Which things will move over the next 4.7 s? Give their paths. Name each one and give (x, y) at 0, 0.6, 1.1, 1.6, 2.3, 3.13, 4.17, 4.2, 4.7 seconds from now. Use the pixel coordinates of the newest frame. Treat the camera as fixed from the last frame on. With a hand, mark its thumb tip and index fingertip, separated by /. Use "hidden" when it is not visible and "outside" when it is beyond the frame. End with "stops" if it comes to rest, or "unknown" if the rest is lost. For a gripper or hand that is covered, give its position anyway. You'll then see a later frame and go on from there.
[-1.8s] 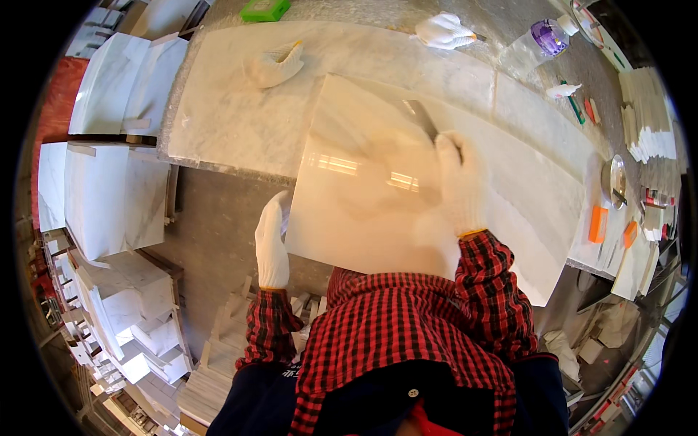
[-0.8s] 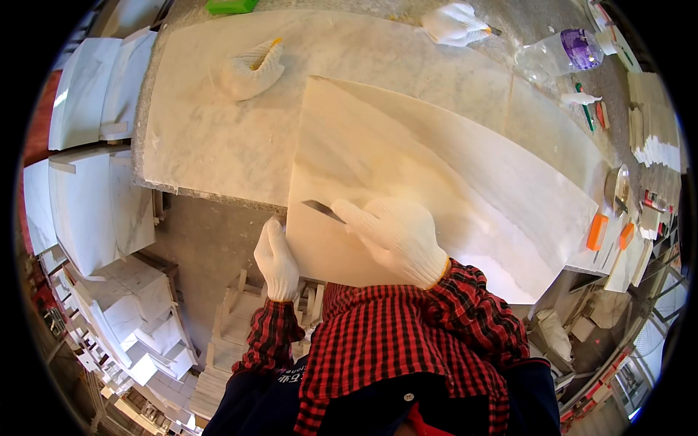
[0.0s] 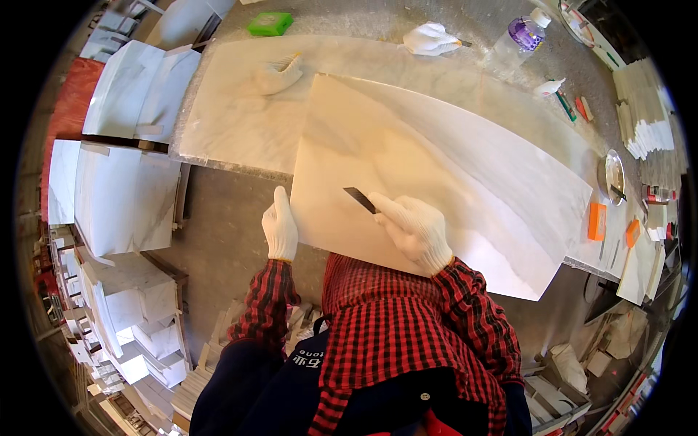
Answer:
dark metal scraper blade: (360, 199) (372, 188) (384, 184) (429, 151) (420, 137) (379, 120) (352, 101) (349, 104) (345, 102)
left hand: (278, 187)/(287, 217) (311, 192)/(314, 211) (321, 208)/(324, 219) (326, 205)/(315, 225) (324, 202)/(323, 220) (327, 205)/(331, 218) (330, 208)/(328, 226) stops
right hand: (383, 217)/(377, 197) (390, 206)/(390, 185) (390, 207)/(398, 186) (424, 181)/(435, 163) (428, 154)/(433, 150) (377, 153)/(383, 134) (362, 124)/(364, 102) stops

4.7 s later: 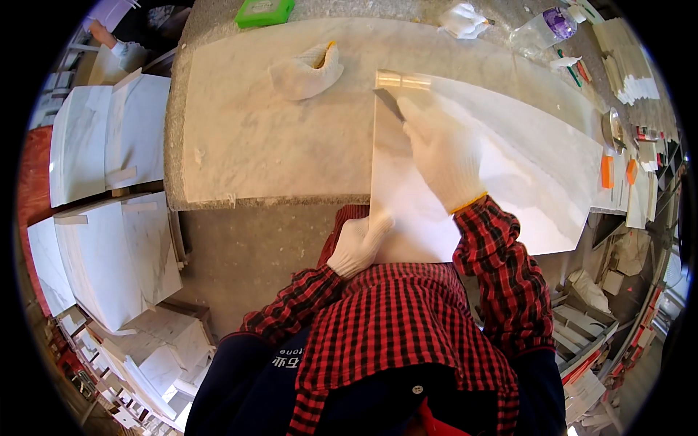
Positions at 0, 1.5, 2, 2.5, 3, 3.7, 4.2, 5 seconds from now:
dark metal scraper blade: (389, 104) (399, 106) (396, 103) (400, 103) (416, 90) (497, 206) (496, 203) (471, 164)
left hand: (386, 220)/(383, 235) (390, 227)/(383, 248) (390, 226)/(382, 247) (389, 227)/(384, 247) (389, 224)/(386, 242) (367, 213)/(350, 209) (397, 130)/(366, 60) (386, 66)/(396, 69)
right hand: (411, 127)/(407, 104) (410, 130)/(410, 105) (407, 128)/(410, 104) (405, 127)/(407, 103) (422, 117)/(425, 97) (490, 222)/(503, 203) (489, 220)/(503, 202) (471, 193)/(479, 169)

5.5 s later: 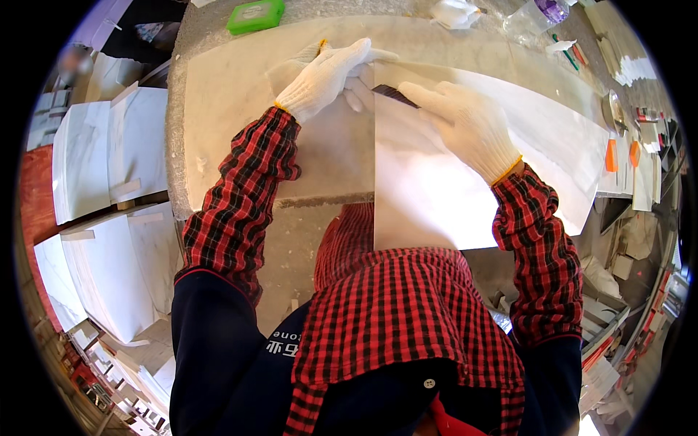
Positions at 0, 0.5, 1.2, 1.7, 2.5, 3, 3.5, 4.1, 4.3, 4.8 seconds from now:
dark metal scraper blade: (395, 96) (390, 99) (387, 116) (392, 120) (384, 86) (386, 102) (394, 112) (397, 165) (513, 145) (525, 169)
left hand: (367, 43)/(383, 67) (370, 52)/(384, 65) (369, 53)/(384, 62) (369, 52)/(387, 61) (366, 49)/(386, 63) (368, 52)/(389, 64) (368, 52)/(390, 62) (368, 50)/(390, 62) (373, 55)/(386, 65) (384, 72)/(373, 60)
right hand: (433, 111)/(409, 92) (429, 100)/(397, 90) (430, 113)/(401, 102) (433, 121)/(408, 111) (426, 94)/(396, 80) (430, 106)/(397, 99) (433, 116)/(404, 107) (439, 165)/(416, 150) (508, 175)/(512, 151) (519, 190)/(529, 174)

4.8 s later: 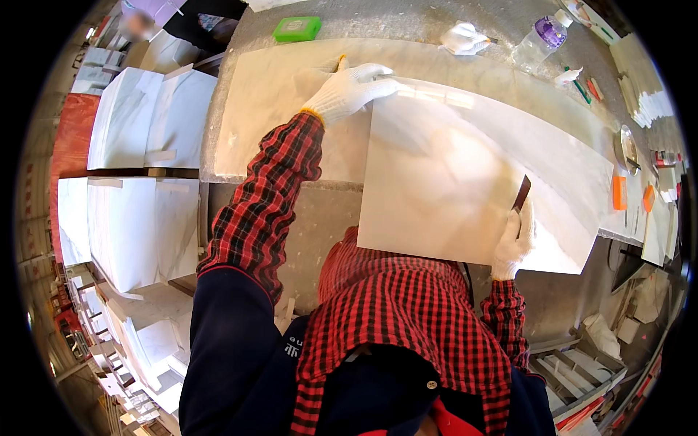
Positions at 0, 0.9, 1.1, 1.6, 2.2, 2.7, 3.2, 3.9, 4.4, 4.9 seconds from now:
polished white marble tile: (485, 180) (483, 181) (479, 185) (481, 187) (484, 190) (483, 188) (483, 187) (480, 182) (479, 176) (476, 192)
dark metal scraper blade: (521, 194) (517, 194) (516, 196) (516, 198) (519, 202) (492, 182) (468, 143) (405, 117) (568, 138) (595, 154)
left hand: (391, 88)/(387, 79) (364, 68)/(358, 65) (354, 75)/(343, 87) (424, 206)/(434, 184) (406, 221)/(412, 198) (406, 223)/(411, 205) (405, 222)/(412, 204) (402, 217)/(410, 198) (402, 217)/(409, 199) (401, 211)/(408, 193)
right hand: (514, 215)/(525, 199) (512, 216)/(523, 200) (510, 218)/(521, 202) (512, 220)/(523, 203) (514, 224)/(524, 207) (493, 206)/(501, 186) (476, 166)/(477, 141) (417, 141)/(412, 120) (573, 158)/(574, 142) (638, 192)/(642, 187)

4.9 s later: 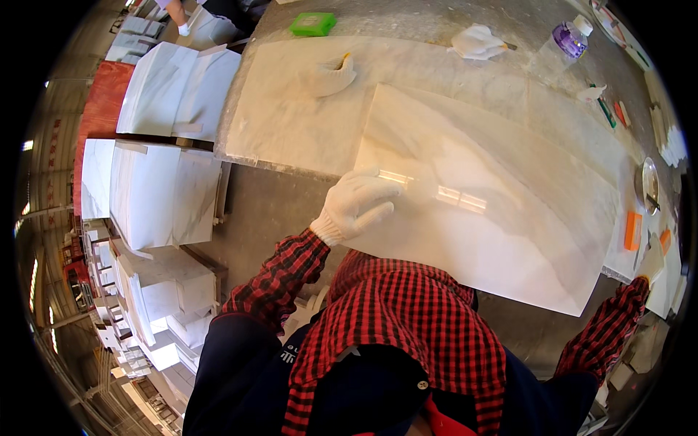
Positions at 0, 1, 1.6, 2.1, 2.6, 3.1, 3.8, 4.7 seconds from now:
dark metal scraper blade: (612, 184) (644, 214) hidden hidden hidden hidden hidden hidden
clear plastic bottle with purple label: (561, 49) (561, 49) (561, 49) (561, 49) (567, 46) (416, 148) (324, 171) (324, 157)
crumpled white glove rag: (478, 43) (478, 43) (478, 43) (478, 43) (478, 43) (478, 43) (508, 41) (492, 168)
left hand: (386, 208)/(395, 192) (314, 150)/(321, 169) (305, 156)/(299, 121) (450, 140)/(452, 108) (401, 117)/(394, 94) (431, 195)/(411, 137) (343, 199)/(321, 168) (334, 177)/(315, 158)
right hand: (654, 236)/(659, 231) (648, 223)/(648, 212) (648, 214)/(657, 205) (577, 145)/(579, 134) (537, 64)/(568, 58) (426, 210)/(429, 173) (498, 34)/(507, 31) (484, 186)/(484, 153)

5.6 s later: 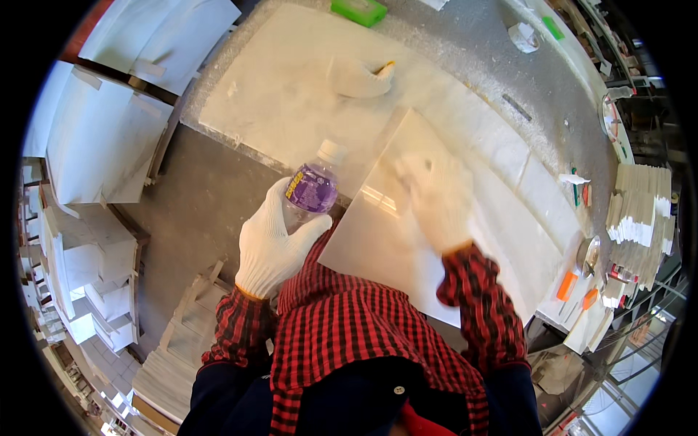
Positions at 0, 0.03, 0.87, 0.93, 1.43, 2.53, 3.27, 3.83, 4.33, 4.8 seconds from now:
clear plastic bottle with purple label: (309, 194) (308, 193) (292, 181) (286, 184) (306, 195) (315, 203) (342, 211) (354, 183) (348, 175) (346, 185)
crumpled white glove rag: (420, 169) (419, 153) (342, 255) (367, 240) (410, 129) (415, 143) (412, 151) (433, 141) stops
left hand: (325, 219)/(294, 180) (325, 219)/(294, 182) (313, 209)/(278, 173) (308, 209)/(274, 174) (324, 221)/(292, 182) (333, 231)/(304, 190) (344, 242)/(325, 199) (345, 203)/(328, 173) (345, 196)/(320, 172) (338, 205)/(318, 177)
right hand: (411, 180)/(404, 162) (410, 168)/(403, 147) (364, 241)/(354, 231) (365, 236)/(355, 225) (406, 138)/(412, 130) (405, 129)/(413, 125) (406, 144)/(411, 140) (428, 130)/(432, 119) stops

